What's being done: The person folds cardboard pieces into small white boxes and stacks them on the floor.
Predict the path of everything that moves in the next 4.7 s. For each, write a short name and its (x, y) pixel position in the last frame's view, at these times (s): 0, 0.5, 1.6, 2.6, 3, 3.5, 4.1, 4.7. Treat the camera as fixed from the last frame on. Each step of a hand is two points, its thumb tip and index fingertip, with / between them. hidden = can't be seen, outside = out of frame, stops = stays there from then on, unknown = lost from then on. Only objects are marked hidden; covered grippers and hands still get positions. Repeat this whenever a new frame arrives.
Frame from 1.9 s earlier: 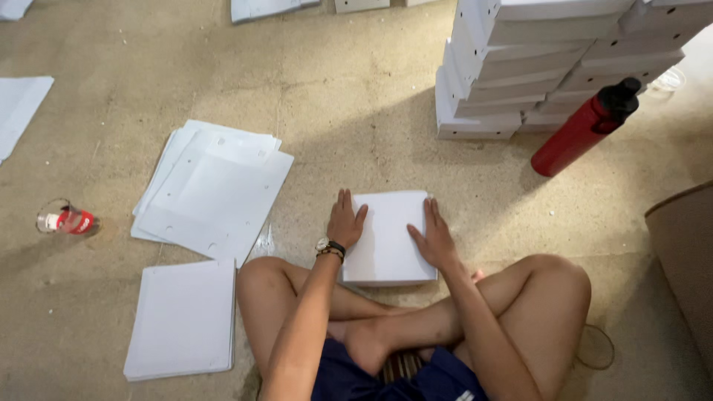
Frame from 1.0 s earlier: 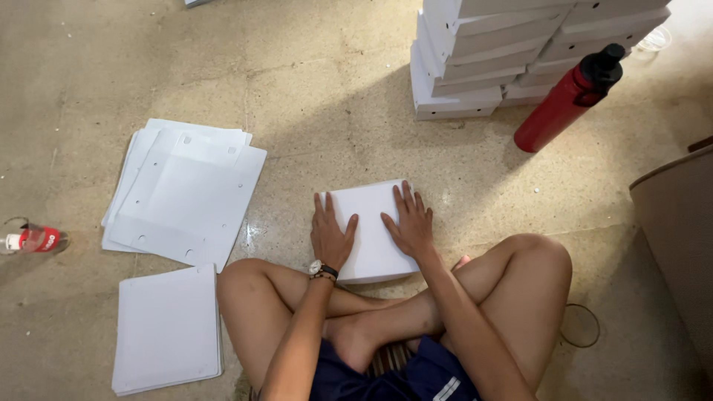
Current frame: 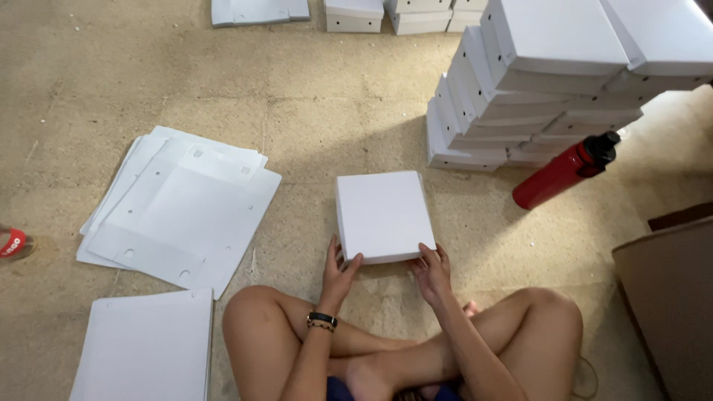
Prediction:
white cardboard box: (384, 217) (395, 131) (390, 135) stops
white and grey cardboard lid sheet: (147, 354) (147, 354) (147, 354) (131, 368) (162, 362) (180, 354) (97, 341) (404, 298)
left hand: (366, 249)/(334, 238) (364, 289)/(329, 248) (211, 326)/(158, 324) (177, 343)/(172, 363) (122, 360)/(136, 365) (145, 361)/(155, 359) outside (348, 284)/(338, 282)
right hand: (419, 242)/(435, 244) (419, 152)/(428, 158) (346, 270)/(354, 254) (362, 283)/(359, 273) (368, 288)/(364, 280) (373, 295)/(368, 287) (385, 291)/(377, 285) (460, 294)/(465, 256)

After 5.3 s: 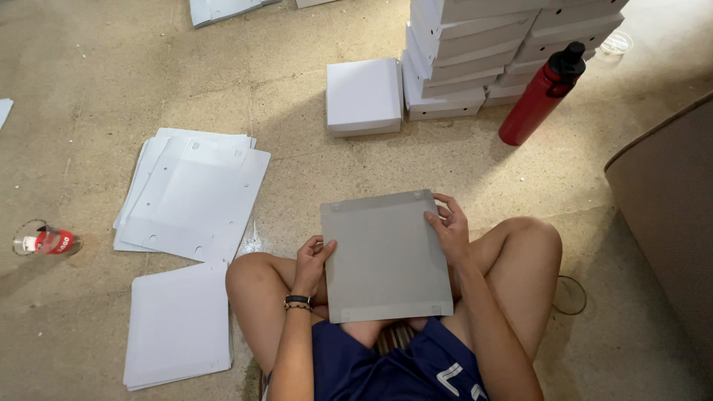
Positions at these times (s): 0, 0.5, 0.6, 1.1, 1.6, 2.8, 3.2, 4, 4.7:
white and grey cardboard lid sheet: (385, 256) (385, 262) (385, 264) (381, 255) (379, 252) (360, 217) (364, 229) (375, 204) (389, 204)
left hand: (336, 241)/(334, 241) (334, 245)/(332, 245) (333, 245)/(332, 244) (329, 246)/(323, 237) (327, 248)/(319, 238) (332, 242)/(294, 232) (335, 250)/(283, 232) (410, 239)/(415, 231) (387, 243)/(389, 243)
right hand: (426, 215)/(432, 196) (431, 216)/(432, 203) (433, 214)/(434, 206) (440, 207)/(445, 205) (447, 204)/(443, 202) (446, 212)/(444, 215) (442, 208)/(440, 213) (423, 241)/(415, 227) (396, 231)/(400, 233)

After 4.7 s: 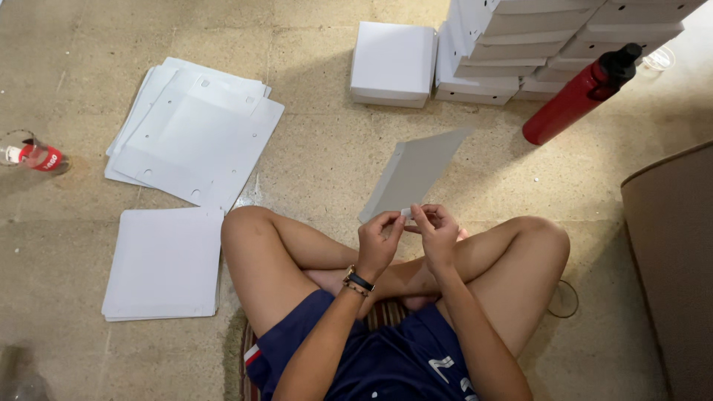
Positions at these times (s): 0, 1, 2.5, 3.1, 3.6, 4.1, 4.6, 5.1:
white and grey cardboard lid sheet: (412, 176) (386, 164) (378, 172) (373, 166) (364, 160) (349, 158) (401, 180) (373, 178)
left hand: (403, 215)/(404, 217) (388, 214)/(387, 215) (385, 222)/(386, 220) (384, 222)/(384, 220) (379, 219)/(381, 217) (378, 215)/(375, 210) (385, 238)/(386, 236) (460, 184)/(430, 198)
right hand: (413, 205)/(416, 209) (396, 219)/(398, 219) (390, 222)/(391, 221) (384, 223)/(386, 221) (387, 221)/(383, 218) (388, 226)/(380, 218) (439, 196)/(454, 193) (421, 208)/(429, 204)

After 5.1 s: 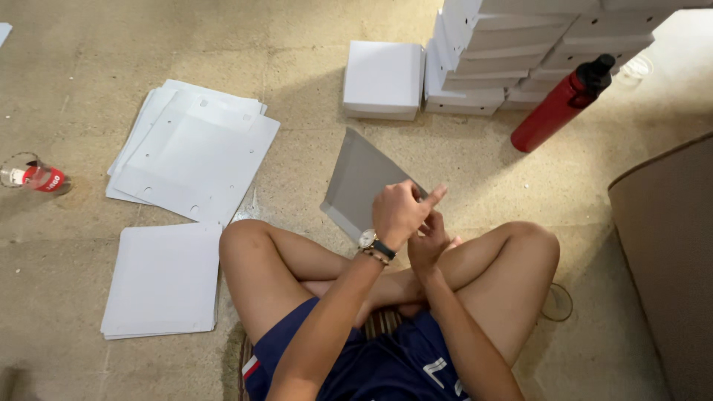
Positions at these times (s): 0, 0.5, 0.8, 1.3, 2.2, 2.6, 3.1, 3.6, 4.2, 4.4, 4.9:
white and grey cardboard lid sheet: (365, 187) (348, 200) (347, 202) (346, 204) (348, 205) (346, 205) (348, 206) (341, 217) (339, 220) (342, 217) (376, 178)
left hand: (446, 189)/(419, 204) (395, 202)/(395, 201) (390, 205)/(389, 204) (398, 209)/(397, 206) (401, 213)/(405, 215) (398, 213)/(398, 210) (401, 215)/(401, 209) (397, 214)/(397, 213) (396, 214)/(399, 214) (398, 212)/(402, 211) (409, 203)/(407, 202)
right hand: (413, 215)/(421, 210) (407, 213)/(408, 205) (404, 211)/(406, 205) (404, 207)/(403, 209) (405, 210)/(405, 208) (404, 208)/(403, 209) (406, 209)/(405, 208) (404, 210)/(403, 210) (401, 211)/(401, 209) (404, 210)/(404, 209) (412, 207)/(412, 206)

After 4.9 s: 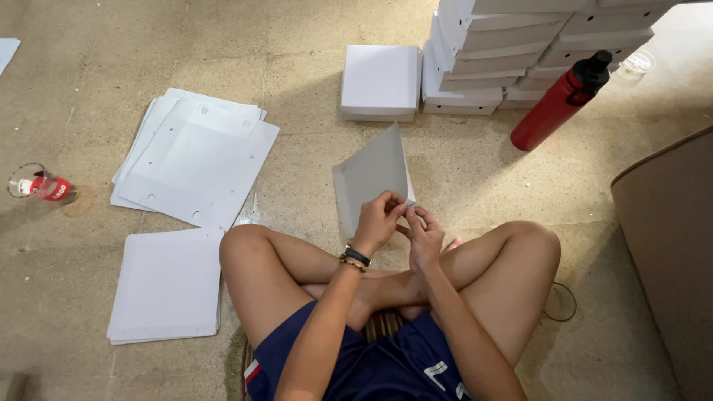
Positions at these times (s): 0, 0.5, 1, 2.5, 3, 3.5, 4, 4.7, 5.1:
white and grey cardboard lid sheet: (373, 182) (355, 189) (354, 189) (342, 206) (350, 187) (348, 202) (357, 197) (367, 207) (371, 199)
left hand: (407, 206)/(404, 205) (402, 209)/(401, 209) (399, 209)/(398, 206) (398, 215)/(400, 213) (391, 215)/(390, 211) (371, 242)/(369, 237) (372, 245)/(371, 242) (356, 251)/(354, 260) (349, 242)/(353, 219)
right hand: (409, 210)/(410, 208) (409, 211)/(408, 213) (404, 211)/(403, 212) (404, 214)/(404, 211) (400, 221)/(391, 216) (381, 245)/(378, 237) (377, 247)/(377, 244) (418, 209)/(443, 209) (409, 222)/(427, 215)

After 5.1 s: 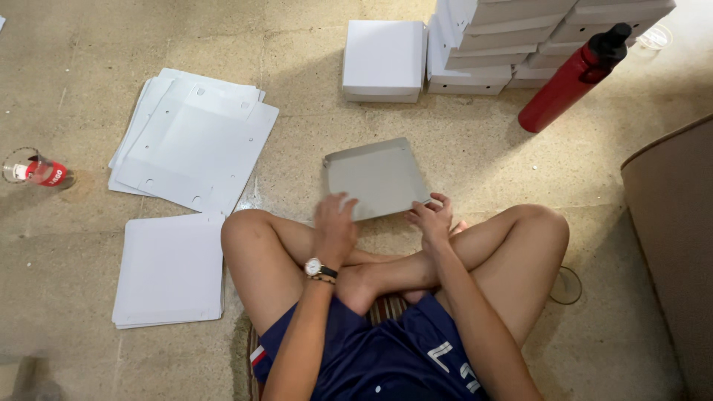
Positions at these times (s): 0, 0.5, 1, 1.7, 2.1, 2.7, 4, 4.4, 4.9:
white and grey cardboard lid sheet: (375, 180) (354, 178) (353, 181) (346, 177) (341, 175) (340, 175) (347, 180) (345, 177) (340, 175)
left hand: (353, 224)/(357, 201) (379, 219)/(381, 217) (384, 213)/(384, 215) (374, 211)/(374, 212) (377, 214)/(373, 210) (374, 215)/(373, 214) (372, 219)/(369, 211) stops
right hand: (414, 204)/(432, 196) (393, 204)/(393, 210) (393, 209)/(392, 214) (383, 212)/(382, 211) (381, 214)/(381, 214) stops

